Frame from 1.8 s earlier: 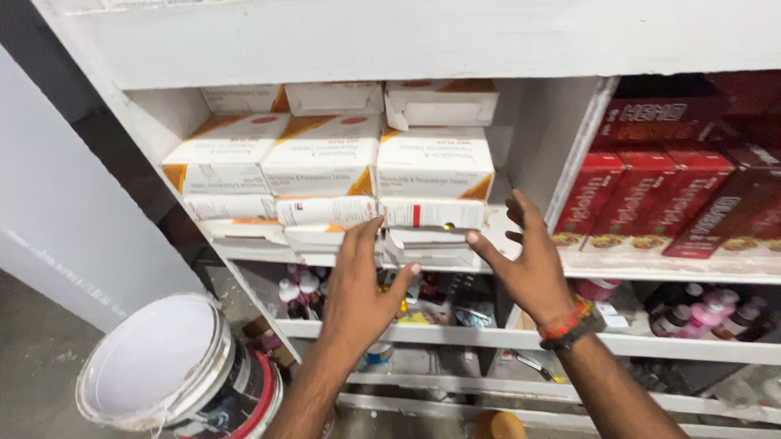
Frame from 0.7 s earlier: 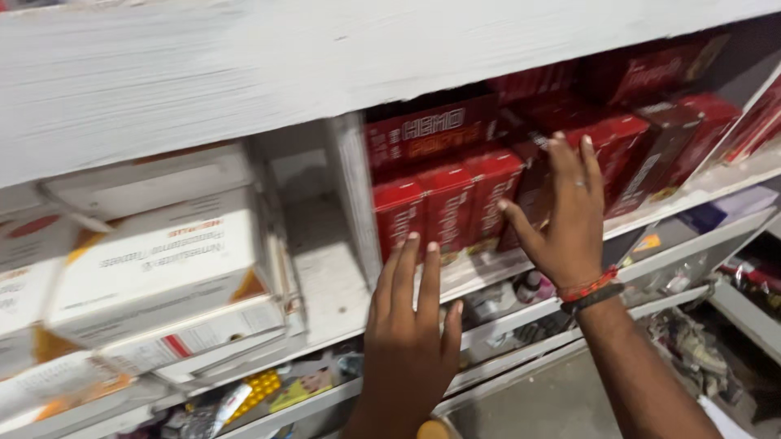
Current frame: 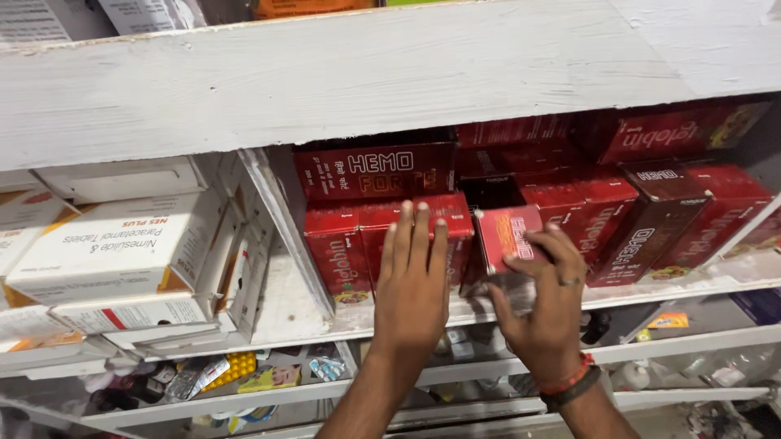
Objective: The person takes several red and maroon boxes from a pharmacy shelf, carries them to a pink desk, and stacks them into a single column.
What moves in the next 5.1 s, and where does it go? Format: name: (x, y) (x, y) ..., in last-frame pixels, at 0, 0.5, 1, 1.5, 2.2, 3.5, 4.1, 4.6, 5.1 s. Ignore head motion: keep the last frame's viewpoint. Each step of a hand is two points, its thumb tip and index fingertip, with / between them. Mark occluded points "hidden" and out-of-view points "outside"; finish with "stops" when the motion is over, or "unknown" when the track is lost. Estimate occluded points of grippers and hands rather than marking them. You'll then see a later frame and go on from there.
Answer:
red iglobin syrup box: (448, 238) (444, 248) (445, 265) (441, 318) outside hidden hidden hidden hidden
maroon Hemo Forte box: (506, 246) (500, 266) (509, 281) (518, 317) outside hidden hidden hidden hidden
left hand: (437, 271)/(434, 219) (442, 282)/(436, 222) (432, 300)/(442, 228) (462, 364)/(415, 279) outside unknown
right hand: (489, 285)/(511, 259) (486, 307)/(510, 229) (492, 325)/(540, 228) (502, 341)/(519, 291) outside unknown

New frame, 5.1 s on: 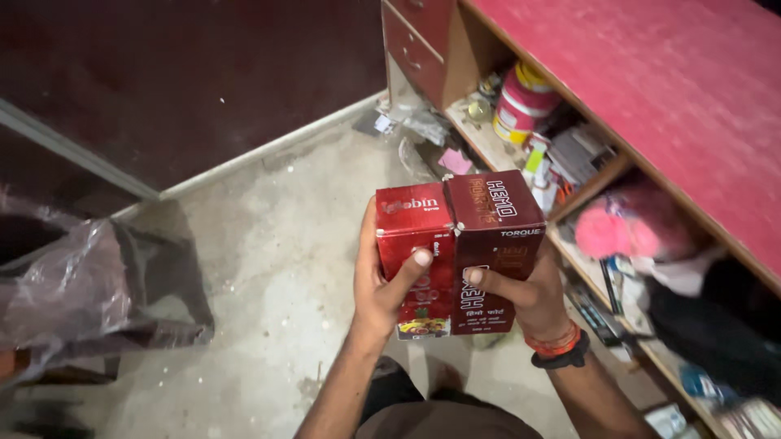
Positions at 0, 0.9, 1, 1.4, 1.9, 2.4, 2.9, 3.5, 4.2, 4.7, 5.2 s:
red iglobin syrup box: (417, 257) (403, 28) (409, 18) (434, 19) (483, 39) (529, 17) (540, 11) outside outside hidden hidden
maroon Hemo Forte box: (493, 250) (463, 50) (462, 38) (475, 48) (521, 51) (560, 7) (569, 16) outside outside hidden hidden
left hand: (425, 250)/(396, 192) (409, 48)/outside (412, 30)/outside (440, 39)/outside (477, 66)/(478, 33) (517, 41)/(523, 30) (526, 33)/(533, 24) (513, 21)/outside (531, 44)/(536, 51) (488, 159)/(491, 174) (445, 265)/(443, 283)
right hand: (471, 273)/(480, 224) (427, 76)/(446, 56) (429, 60)/(455, 33) (451, 67)/(469, 46) (492, 77)/(498, 72) (524, 28)/(547, 26) (533, 39)/(547, 40) (534, 25)/(568, 9) (541, 78)/(545, 80) (463, 162)/(468, 170) (359, 281)/(372, 286)

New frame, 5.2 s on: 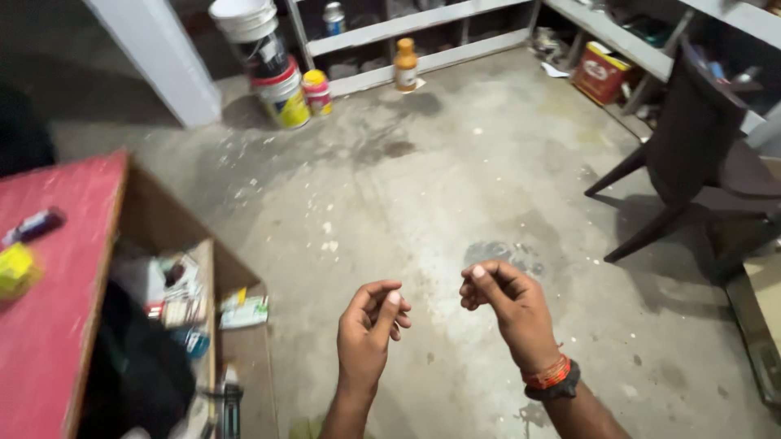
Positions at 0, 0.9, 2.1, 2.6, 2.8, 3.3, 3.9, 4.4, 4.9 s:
left hand: (394, 295)/(399, 287) (459, 45)/(461, 46) outside outside outside outside outside outside outside
right hand: (478, 269)/(465, 278) (502, 23)/(493, 36) outside outside outside outside outside outside outside

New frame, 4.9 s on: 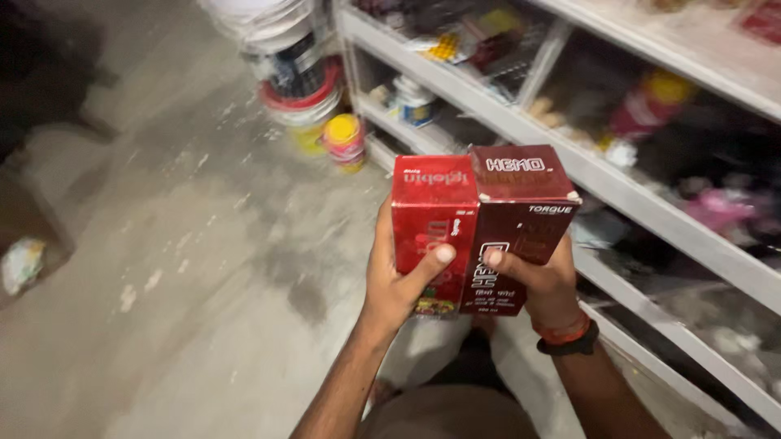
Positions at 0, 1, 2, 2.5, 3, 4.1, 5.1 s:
red iglobin syrup box: (433, 234) outside hidden hidden hidden outside outside
maroon Hemo Forte box: (519, 229) outside hidden hidden hidden hidden hidden
left hand: (447, 246)/(415, 181) outside unknown
right hand: (491, 254)/(494, 208) outside outside unknown

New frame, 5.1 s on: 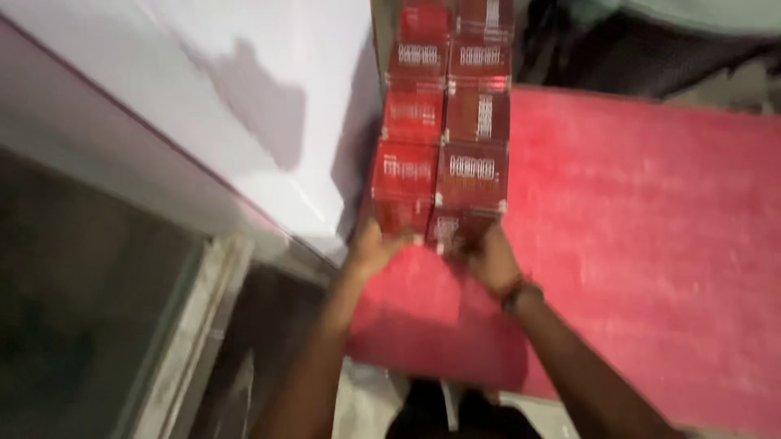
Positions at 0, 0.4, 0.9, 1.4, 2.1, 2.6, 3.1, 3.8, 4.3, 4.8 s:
red iglobin syrup box: (404, 189) (415, 130) hidden hidden hidden hidden hidden hidden hidden hidden
maroon Hemo Forte box: (470, 195) (476, 155) (476, 155) hidden hidden hidden hidden hidden hidden hidden
left hand: (417, 240)/(410, 221) (412, 232)/(392, 209) (591, 337)/(594, 328) outside unknown
right hand: (447, 252)/(454, 234) (511, 253)/(534, 211) (697, 436)/(675, 409) outside unknown

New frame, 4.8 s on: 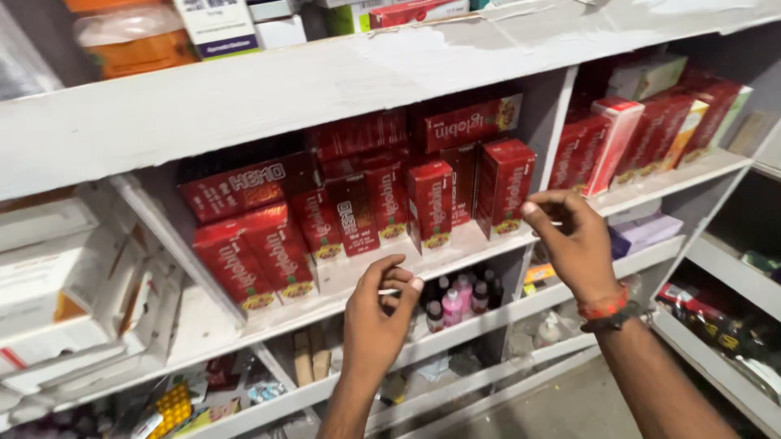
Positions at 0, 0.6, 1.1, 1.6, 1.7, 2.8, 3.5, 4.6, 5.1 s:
red iglobin syrup box: (431, 205) (423, 226) (425, 284) (381, 403) (374, 424) hidden hidden hidden hidden
red iglobin syrup box: (505, 187) (506, 206) (461, 213) (462, 234) (453, 258) hidden hidden hidden hidden
left hand: (415, 285)/(401, 261) (453, 233)/(437, 200) (453, 270)/(416, 234) (417, 385)/(376, 374) (410, 414)/(366, 403) unknown
right hand: (526, 210)/(530, 201) (512, 210)/(546, 164) (475, 248)/(496, 182) (474, 273)/(481, 232) (469, 303)/(470, 257) unknown

